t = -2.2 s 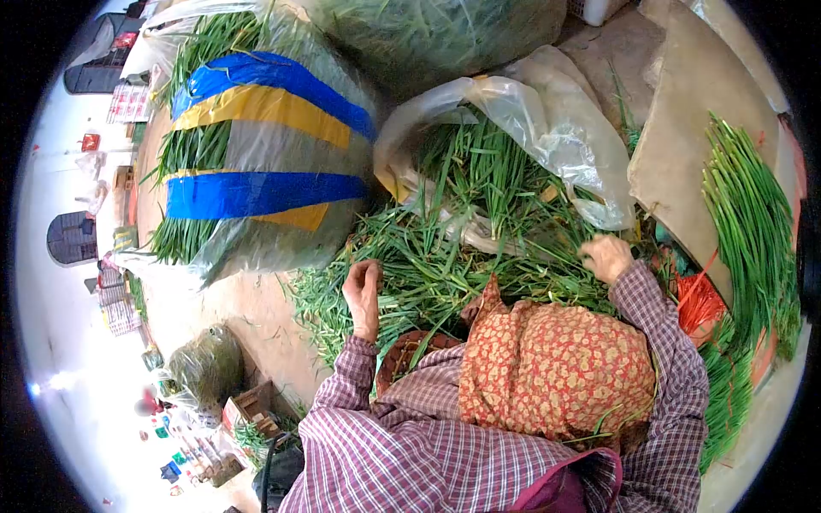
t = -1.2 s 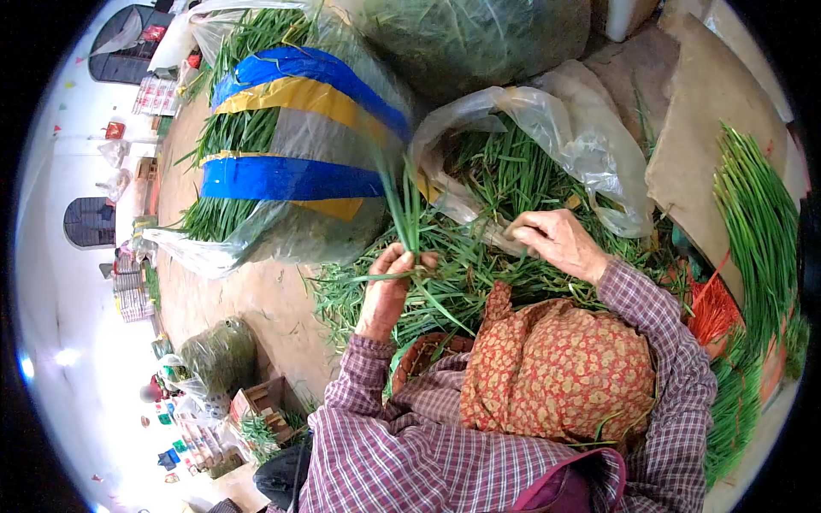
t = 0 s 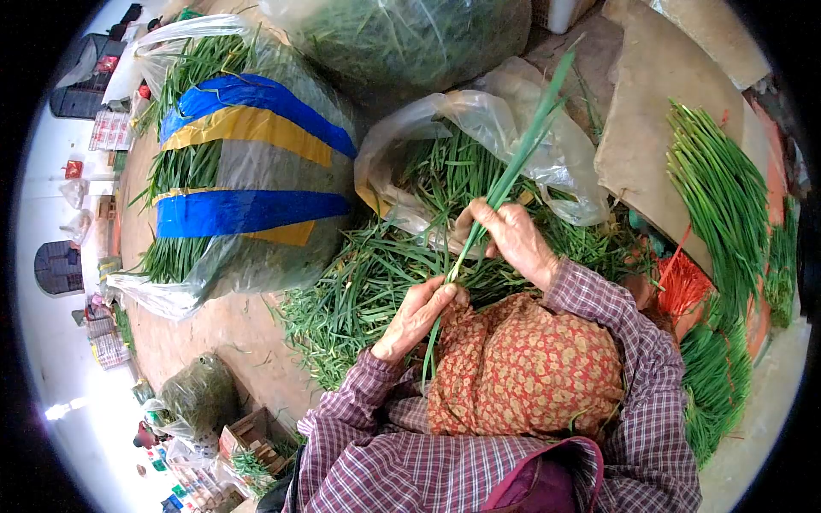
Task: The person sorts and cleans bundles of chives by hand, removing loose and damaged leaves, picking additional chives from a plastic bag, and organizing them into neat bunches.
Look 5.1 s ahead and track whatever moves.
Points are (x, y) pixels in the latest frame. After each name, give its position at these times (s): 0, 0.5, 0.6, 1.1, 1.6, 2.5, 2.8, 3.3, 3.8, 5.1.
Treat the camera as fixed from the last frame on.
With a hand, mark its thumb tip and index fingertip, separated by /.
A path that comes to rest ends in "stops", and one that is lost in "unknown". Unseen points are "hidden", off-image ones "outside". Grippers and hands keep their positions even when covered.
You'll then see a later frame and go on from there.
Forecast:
single chive stalk: (500, 190) hidden (764, 163) hidden hidden hidden hidden hidden hidden hidden
large bunch of chives: (462, 167) (462, 167) (462, 167) (462, 167) (462, 167) (462, 167) (462, 167) (473, 172) (471, 174) (473, 181)
open clear plastic bag: (482, 154) (482, 154) (482, 154) (482, 154) (489, 155) (488, 154) (493, 146) stops
left hand: (456, 287)/(465, 296) (383, 316)/(371, 304) (395, 309)/(385, 298) (440, 248)/(440, 239) (453, 227)/(447, 219) (453, 223)/(436, 224) (447, 181)/(448, 188) (482, 184)/(451, 182) (418, 183)/(402, 171) (452, 190)/(442, 185)

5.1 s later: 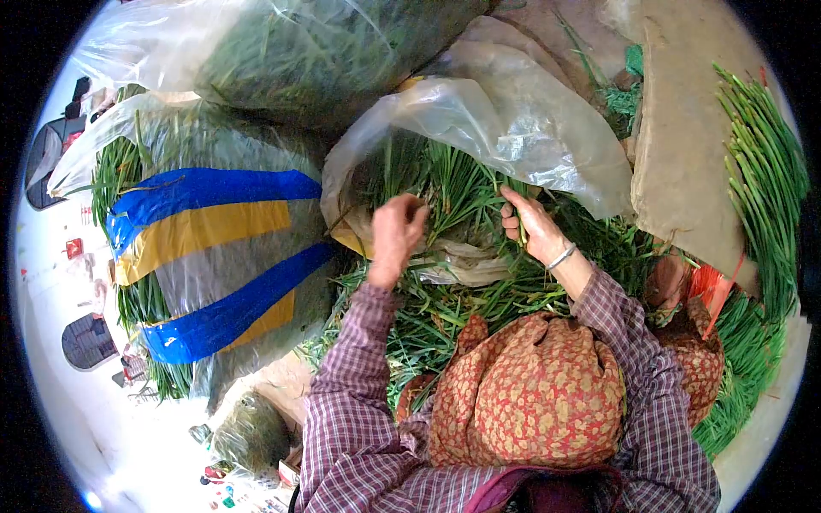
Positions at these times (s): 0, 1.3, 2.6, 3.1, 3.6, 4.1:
large bunch of chives: (455, 186) (473, 184) (485, 185) (530, 214) (517, 219) (409, 226)
open clear plastic bag: (472, 144) (468, 139) (488, 137) (482, 143) (500, 143) outside
left hand: (429, 211)/(416, 205) (521, 233)/(509, 208) (464, 198)/(452, 185) (528, 245)/(508, 196) (497, 185)/(480, 179) (423, 249)/(425, 238)
right hand: (504, 190)/(501, 197) (504, 183)/(500, 184) (507, 178)/(497, 179) (521, 189)/(512, 188) (510, 201)/(504, 205) (431, 327)/(449, 244)

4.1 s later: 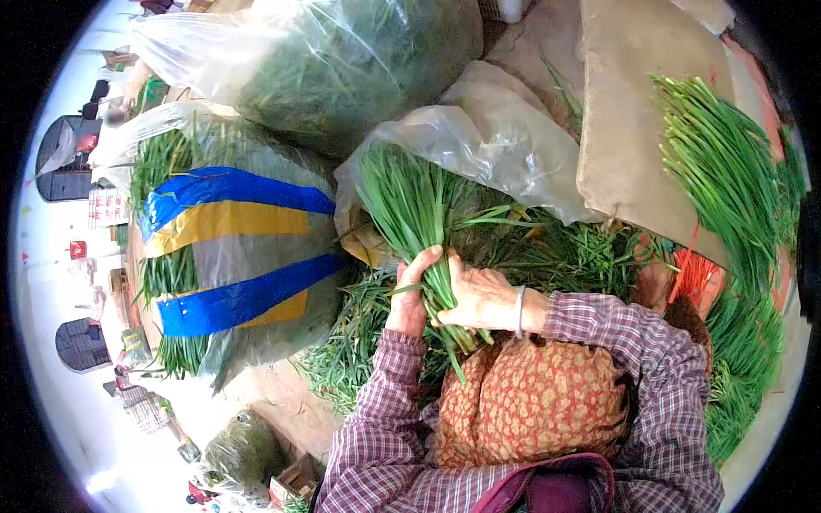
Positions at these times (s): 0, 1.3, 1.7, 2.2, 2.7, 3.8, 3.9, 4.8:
large bunch of chives: (421, 237) (466, 399) outside outside (375, 452) (353, 388) (355, 340) (368, 380)
small bunch of chives: hidden hidden hidden hidden hidden (664, 488) (707, 461) hidden
left hand: (433, 250)/(435, 244) (490, 439)/(481, 397) (412, 452)/(342, 380) outside/(502, 474) (378, 483)/(421, 467) (373, 440)/(377, 426) (369, 404)/(374, 393) (385, 436)/(382, 412)
right hand: (440, 319)/(455, 249) outside/(364, 418) unknown

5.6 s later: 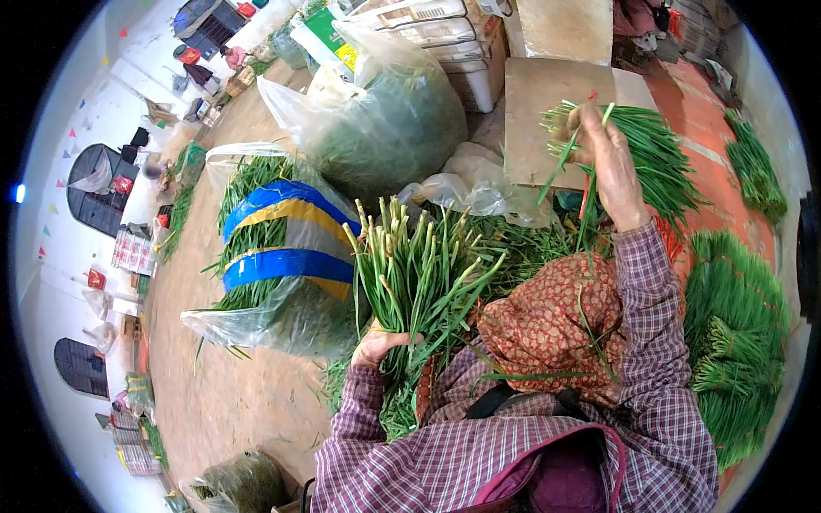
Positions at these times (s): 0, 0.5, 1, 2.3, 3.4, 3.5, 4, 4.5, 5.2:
large bunch of chives: (407, 285) (399, 285) (391, 283) (406, 271) (413, 266) (413, 266) (410, 271) (407, 271) (395, 274)
small bunch of chives: (590, 186) (556, 209) (540, 237) (501, 243) (494, 245) (498, 245) (530, 217) (523, 239) (572, 196)
left hand: (418, 341)/(415, 317) (414, 336)/(414, 327) (403, 337)/(405, 330) (429, 331)/(423, 305) (442, 320)/(438, 306) (444, 320)/(439, 304) (437, 324)/(429, 305) (438, 319)/(433, 305) (425, 321)/(433, 317)
right hand: (579, 111)/(558, 128) (518, 133)/(512, 150) (477, 216)/(480, 213) (447, 214)/(452, 215) (436, 249)/(462, 223) (438, 247)/(460, 229) (492, 187)/(496, 199) (477, 230)/(482, 219) (617, 122)/(591, 135)

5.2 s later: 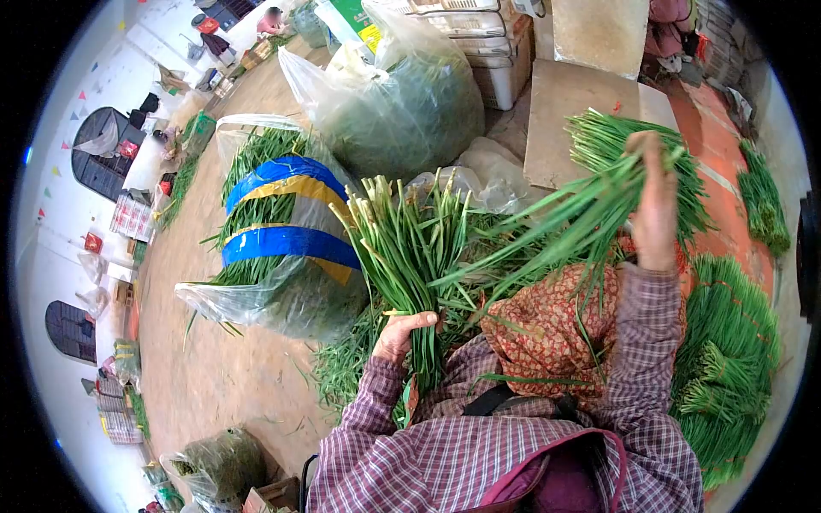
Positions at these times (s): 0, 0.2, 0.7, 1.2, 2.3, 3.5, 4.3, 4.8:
small bunch of chives: (600, 205) (615, 212) (531, 257) (548, 260) (541, 263) (531, 261) (551, 250) (528, 266)
left hand: (431, 315)/(439, 311) (428, 315)/(435, 313) (430, 315)/(437, 309) (420, 322)/(430, 308) (419, 323)/(425, 315) (443, 329)/(443, 311) (424, 327)/(430, 322) (424, 330)/(429, 317)
right hand: (654, 139)/(626, 148) (651, 148)/(621, 149) (483, 215)/(499, 216) (491, 223)/(499, 192) (503, 219)/(495, 208) (479, 218)/(493, 225) (529, 183)/(529, 187) (476, 238)/(479, 229)

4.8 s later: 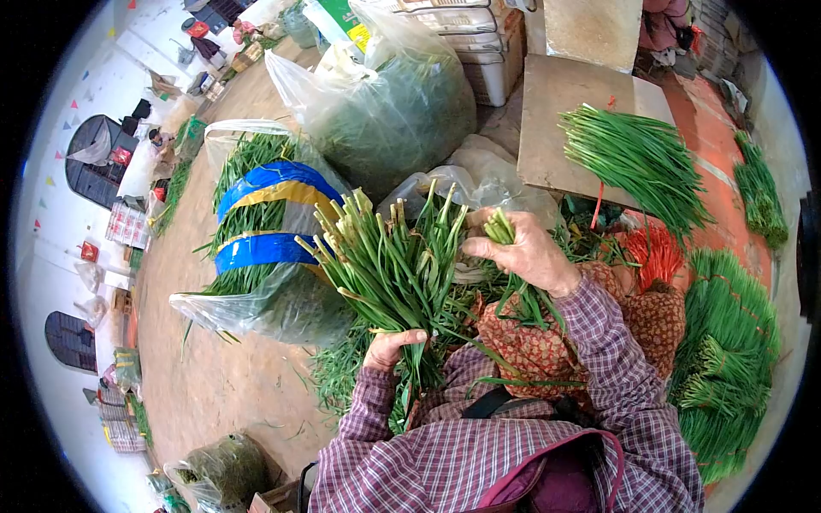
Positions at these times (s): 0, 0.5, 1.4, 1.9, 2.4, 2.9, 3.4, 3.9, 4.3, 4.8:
large bunch of chives: (391, 280) (391, 281) (399, 286) (402, 287) (390, 290) (401, 289) (400, 289) (379, 291) (395, 289) (395, 281)
small bunch of chives: (523, 272) (528, 265) (580, 203) (569, 215) (594, 204) (559, 239) (545, 230) (591, 208) (510, 260) (543, 247)
left hand: (420, 336)/(424, 322) (420, 339)/(425, 326) (422, 341)/(417, 316) (421, 343)/(418, 315) (410, 343)/(406, 321) (419, 343)/(414, 316) (422, 343)/(418, 321) (402, 344)/(401, 331) (420, 342)/(416, 321) (427, 332)/(419, 306)
right hand: (469, 245)/(472, 235) (484, 228)/(492, 237) (528, 184)/(523, 172) (482, 240)/(490, 224) (526, 184)/(532, 178) (476, 236)/(495, 225) (466, 232)/(460, 228) (530, 185)/(541, 156) (463, 224)/(463, 211) (449, 265)/(454, 246)

